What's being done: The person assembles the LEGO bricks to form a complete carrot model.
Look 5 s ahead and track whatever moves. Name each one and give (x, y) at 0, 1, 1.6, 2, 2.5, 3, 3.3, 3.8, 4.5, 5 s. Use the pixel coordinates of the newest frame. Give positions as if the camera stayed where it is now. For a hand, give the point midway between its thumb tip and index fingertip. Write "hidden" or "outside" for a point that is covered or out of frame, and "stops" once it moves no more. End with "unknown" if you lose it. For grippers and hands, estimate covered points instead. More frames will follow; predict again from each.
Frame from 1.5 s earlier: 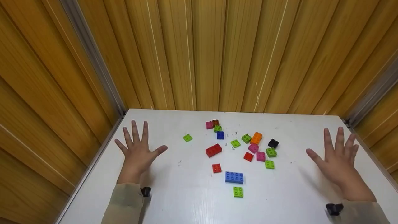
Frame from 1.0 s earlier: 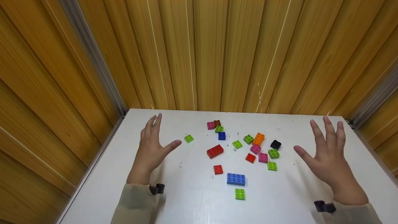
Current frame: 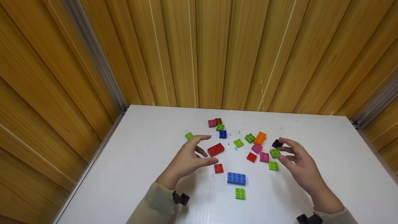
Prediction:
light blue 2x4 brick: (236, 179) (236, 179) (237, 179) (237, 176) (239, 180) (241, 186) (241, 187) (242, 188) stops
left hand: (219, 149) (237, 176) (236, 181) (236, 178) (238, 182) (241, 191) (242, 193) (242, 192) (246, 194) (246, 195)
right hand: (281, 148) (250, 189) (245, 196) stops

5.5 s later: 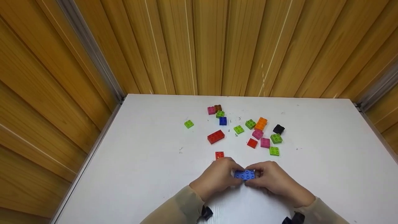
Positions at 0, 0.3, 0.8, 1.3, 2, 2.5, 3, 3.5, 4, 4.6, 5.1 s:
red 2x4 brick: (216, 137) (216, 137) (216, 137) (216, 137) (215, 135) (224, 146) (234, 164) (236, 172) stops
left hand: (248, 180) (248, 178) (223, 139) (216, 139) (216, 139) (223, 149) (232, 165) (235, 173) (236, 176) (237, 176) (242, 176)

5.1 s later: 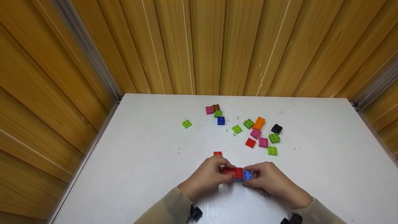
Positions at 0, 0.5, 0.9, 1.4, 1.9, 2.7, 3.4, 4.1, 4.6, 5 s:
orange 2x4 brick: (259, 123) (259, 123) (259, 123) (259, 123) (260, 124) (264, 121) (261, 142) (259, 165) (254, 173) (254, 174)
right hand: (244, 180) (247, 178) (267, 135) (266, 121) (262, 126) (265, 125) (261, 146) (258, 169) (253, 177) (251, 176)

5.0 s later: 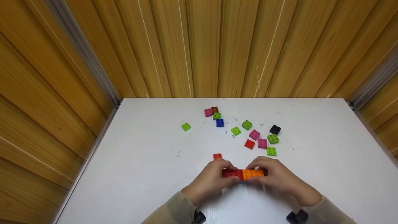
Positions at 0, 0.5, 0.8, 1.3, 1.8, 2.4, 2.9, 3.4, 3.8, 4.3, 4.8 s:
pink 2x2 brick: (208, 113) (208, 113) (208, 113) (208, 113) (208, 113) (208, 113) (208, 113) (210, 119) (214, 132) (221, 156) (227, 171)
left hand: (243, 179) (243, 178) (243, 179) (216, 146) (209, 120) (210, 113) (210, 116) (213, 120) (218, 134) (225, 157) (231, 171)

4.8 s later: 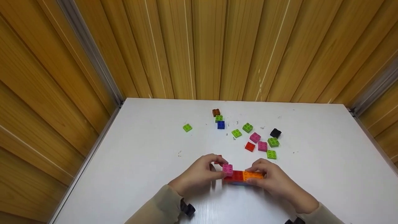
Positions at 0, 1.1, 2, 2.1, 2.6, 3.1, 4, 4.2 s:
light blue 2x4 brick: (239, 184) (239, 184) (245, 184) (245, 184) (247, 184) (247, 185) (246, 182) (246, 182)
left hand: (231, 172) (233, 177) (235, 178) (236, 178) (238, 177) stops
right hand: (249, 179) (249, 179) (269, 144) (275, 136) (282, 132) (281, 134) (284, 130) (284, 138)

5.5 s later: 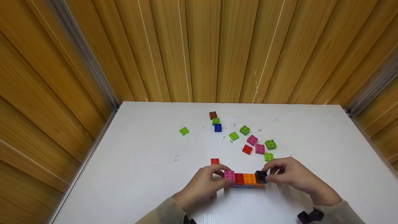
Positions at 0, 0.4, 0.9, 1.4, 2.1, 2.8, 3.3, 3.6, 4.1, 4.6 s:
dark blue 2x2 brick: (218, 128) (218, 128) (218, 128) (218, 128) (218, 128) (218, 128) (216, 129) (219, 128) (229, 144) (238, 162)
left hand: (236, 180) (236, 180) (236, 179) (236, 180) (219, 133) (220, 130) (219, 130) (222, 131) (233, 146) (241, 164)

